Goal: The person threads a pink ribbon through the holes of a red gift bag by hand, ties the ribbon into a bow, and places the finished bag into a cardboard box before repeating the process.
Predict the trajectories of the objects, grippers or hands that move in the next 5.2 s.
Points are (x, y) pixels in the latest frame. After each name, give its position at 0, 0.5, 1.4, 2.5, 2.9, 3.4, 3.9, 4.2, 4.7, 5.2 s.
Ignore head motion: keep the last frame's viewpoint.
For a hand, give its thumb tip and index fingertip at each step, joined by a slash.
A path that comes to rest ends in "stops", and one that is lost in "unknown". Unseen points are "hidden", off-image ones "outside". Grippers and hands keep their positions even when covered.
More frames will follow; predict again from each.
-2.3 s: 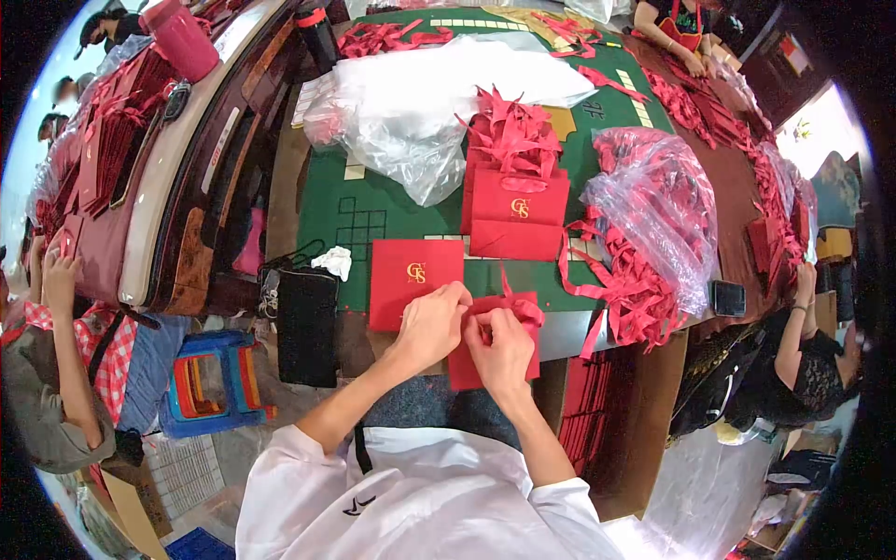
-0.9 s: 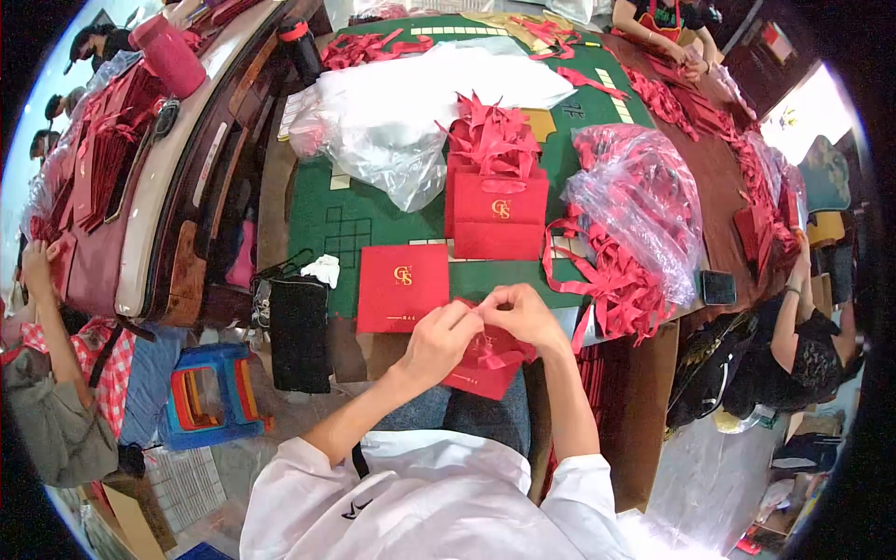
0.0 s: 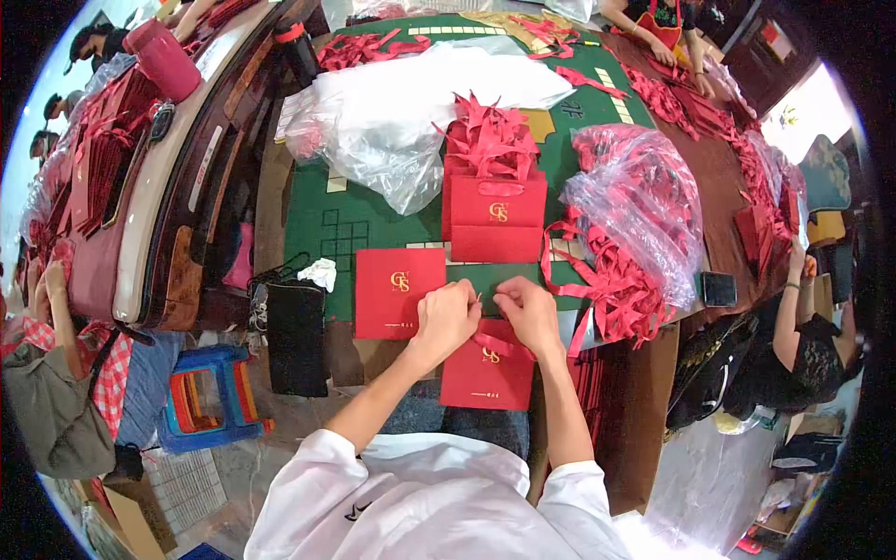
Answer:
red gift bag with gold logo: (487, 363) (486, 362) (479, 381) (448, 322) (454, 345) (460, 354) (460, 353) (462, 351) (473, 354) (473, 349)
pink ribbon: (496, 343) (498, 351) (515, 309) (482, 284) stops
pink ribbon: hidden hidden hidden (520, 314) (519, 322) (528, 357) (554, 331) stops
left hand: (478, 304)/(467, 298) (489, 310)/(481, 308) (471, 392)/(457, 334) (482, 353)/(483, 318) (467, 332)/(484, 301) (462, 333)/(465, 313) (455, 330)/(467, 313) (457, 330)/(471, 312) (467, 334)/(480, 318) (465, 331)/(475, 315)
right hand: (499, 296)/(503, 290) (498, 302)/(497, 298) (526, 267)/(523, 266) (525, 354)/(527, 347) (533, 273)/(543, 276) (525, 310)/(527, 305) (499, 332)/(505, 325) (494, 336)/(499, 332) (490, 334)/(497, 335) (488, 330)/(492, 326)

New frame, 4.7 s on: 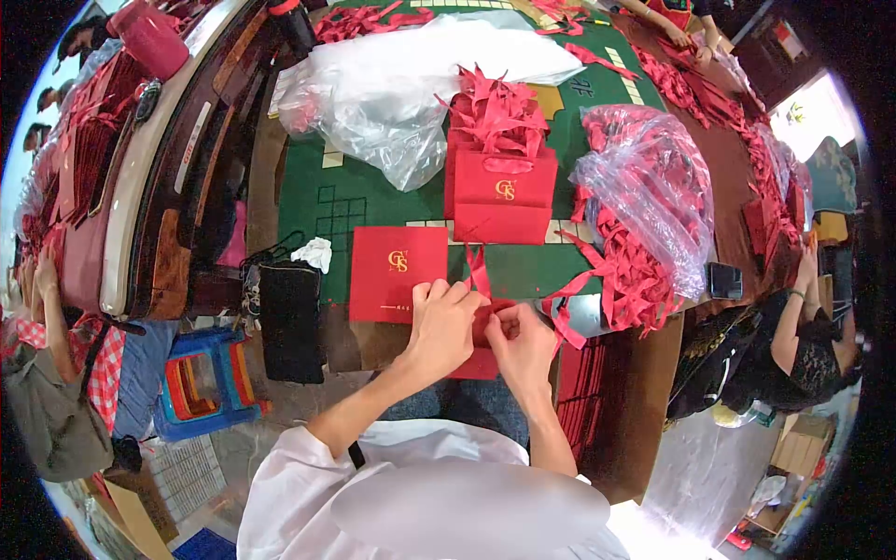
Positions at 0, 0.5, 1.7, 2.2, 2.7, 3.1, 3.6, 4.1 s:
red gift bag with gold logo: (476, 340) (476, 336) (460, 348) (462, 349) (467, 325) stops
pink ribbon: (563, 319) (564, 321) (513, 361) (521, 362) (500, 317) (507, 315) (493, 316) (469, 292)
left hand: (470, 319)/(484, 302) (468, 317)/(479, 300) (473, 343)/(490, 335) (491, 343)/(493, 338) (478, 298)/(475, 287) (502, 325)/(498, 305) (446, 331)/(451, 320) (436, 295)/(433, 281)
right hand: (494, 319)/(501, 320) (492, 316)/(497, 312) (506, 330)/(502, 321) (511, 292)/(509, 293) (521, 349)/(533, 333) (510, 313)/(507, 316) (518, 297)/(520, 296) (446, 309)/(455, 293)

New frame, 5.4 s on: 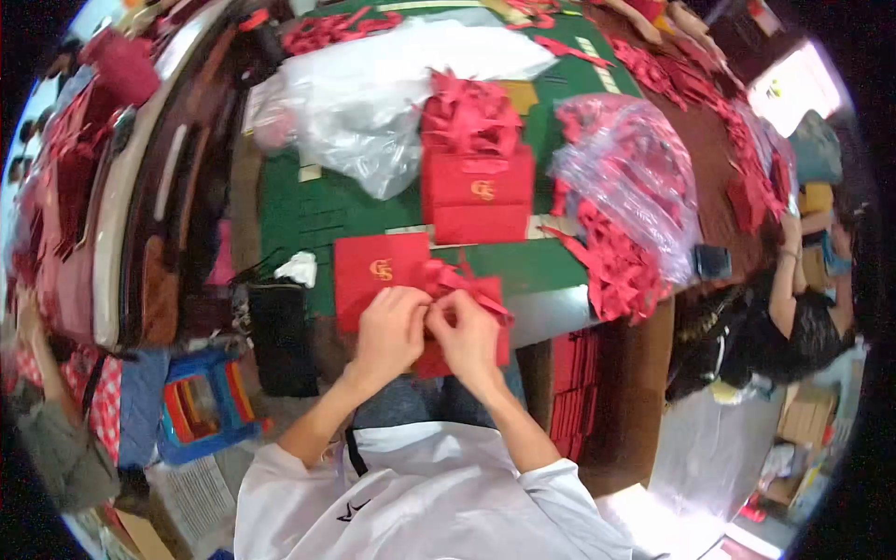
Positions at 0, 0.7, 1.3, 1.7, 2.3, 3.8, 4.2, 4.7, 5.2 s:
red gift bag with gold logo: (459, 328) (433, 329) (427, 333) (423, 329) (466, 340) (451, 327) stops
pink ribbon: (483, 298) (442, 322) (429, 328) (421, 325) (462, 337) (457, 320) stops
bunch of pink ribbons: hidden (557, 340) (557, 340) (557, 340) (557, 340) (557, 340) (570, 340) (586, 340) (625, 365)
left hand: (421, 307)/(422, 300) (403, 305)/(398, 293) (401, 298)/(401, 289) (397, 298)/(400, 291) (447, 332)/(456, 326) (413, 294)/(423, 279) stops
right hand: (432, 307)/(440, 308) (496, 382)/(504, 374) (521, 433)/(524, 427) (516, 433)/(521, 428) (484, 342)/(493, 322) (544, 357)/(567, 335) (513, 343)/(517, 329) (593, 339)/(594, 331) (641, 357)/(638, 351)

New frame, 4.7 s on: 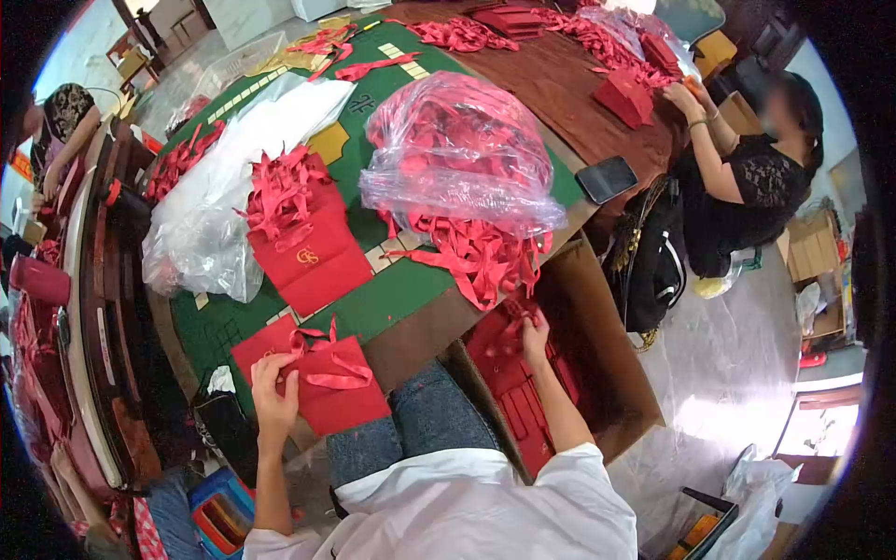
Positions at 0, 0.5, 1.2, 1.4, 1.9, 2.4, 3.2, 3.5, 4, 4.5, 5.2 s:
red gift bag with gold logo: (337, 386) (336, 387) (337, 388) (338, 384) (333, 383) (327, 392) (337, 391) (331, 394) (347, 404) (347, 405) (354, 396)
pink ribbon: (340, 378) (340, 377) (340, 376) (339, 377) (338, 377) (331, 380) (344, 378) (339, 381) (351, 395) (352, 397) (359, 334)
bunch of pink ribbons: (515, 322) (552, 333) (403, 264) stops
left hand: (293, 375)/(292, 361) (294, 374)/(291, 359) (294, 372)/(291, 359) (292, 371)/(291, 358) (281, 374)/(277, 362) (291, 364)/(281, 360) (307, 347)/(300, 352) (295, 353)/(292, 354) (323, 363)/(316, 358) (331, 368)/(321, 360) (344, 422)/(318, 391)
right hand: (523, 317)/(521, 310) (563, 318)/(558, 313) (446, 300)/(446, 281) (511, 325)/(508, 325) (469, 303)/(473, 295) (493, 331)/(506, 302) (322, 326)/(342, 319) (326, 327)/(335, 322) (336, 362)/(334, 355) (339, 370)/(334, 359) (363, 297)/(361, 297)

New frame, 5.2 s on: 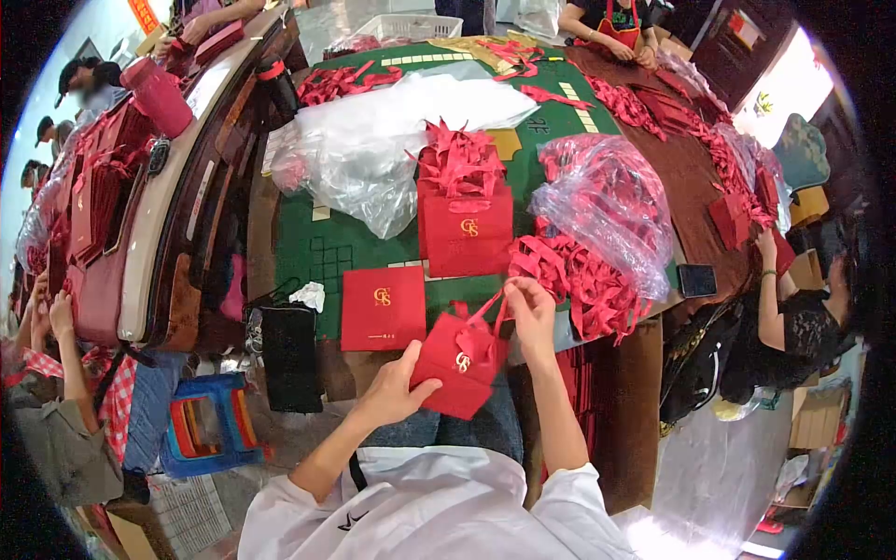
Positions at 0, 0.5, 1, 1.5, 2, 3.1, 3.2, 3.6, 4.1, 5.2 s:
red gift bag with gold logo: (456, 365) (447, 367) (465, 237) (468, 248) stops
red gift bag with gold logo: (382, 308) (382, 308) (382, 308) (381, 310) (403, 348) (431, 359) (432, 359) (435, 366) (427, 368) (418, 356)
pink ribbon: hidden hidden hidden hidden hidden (503, 316) (503, 318) (498, 319) (449, 330) (455, 324)
left hand: (442, 384)/(428, 347) (421, 378)/(409, 335) (446, 256)/(428, 227) (420, 279)/(398, 245) (412, 327)/(395, 293) (436, 336)/(439, 318) (438, 338)/(441, 320) (436, 342)/(438, 327) (436, 341)/(437, 330) (438, 330)/(429, 322)
right hand: (511, 284)/(507, 283) (509, 282)/(507, 275) (497, 344)/(497, 337) (430, 346)/(416, 322) (484, 364)/(471, 347) (454, 331)/(457, 324) (453, 333)/(456, 327) (449, 339)/(454, 330) (459, 334)/(461, 325) (490, 328)/(494, 318)

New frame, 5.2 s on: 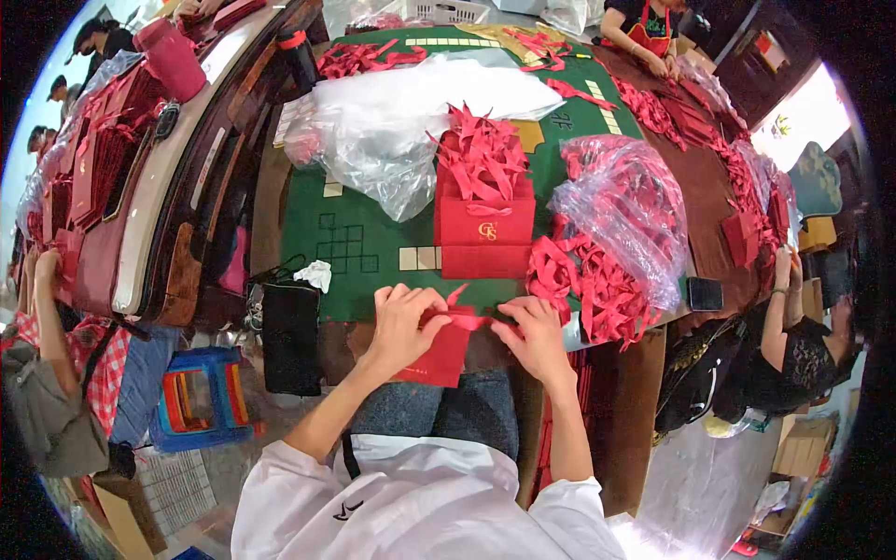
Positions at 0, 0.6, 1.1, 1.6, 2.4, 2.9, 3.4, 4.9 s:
red gift bag with gold logo: (426, 346) (428, 333) (424, 328) (424, 328) (426, 330) (447, 345) (447, 353) (457, 363)
pink ribbon: (466, 316) (469, 302) (491, 338) (470, 308) (473, 299) (499, 311) (504, 319) (476, 367)
left hand: (448, 321)/(440, 312) (445, 297)/(440, 285) (479, 369)/(489, 363) (437, 356)/(442, 346) (396, 339)/(379, 304) (425, 322)/(426, 291) (430, 330)/(430, 312) (445, 339)/(444, 335)
right hand: (501, 323)/(506, 313) (507, 321)/(514, 315) (497, 318)/(501, 326) (456, 356)/(464, 338) (446, 343)/(449, 335) (454, 328)/(460, 325) (449, 332)/(457, 329) (454, 325)/(452, 328)

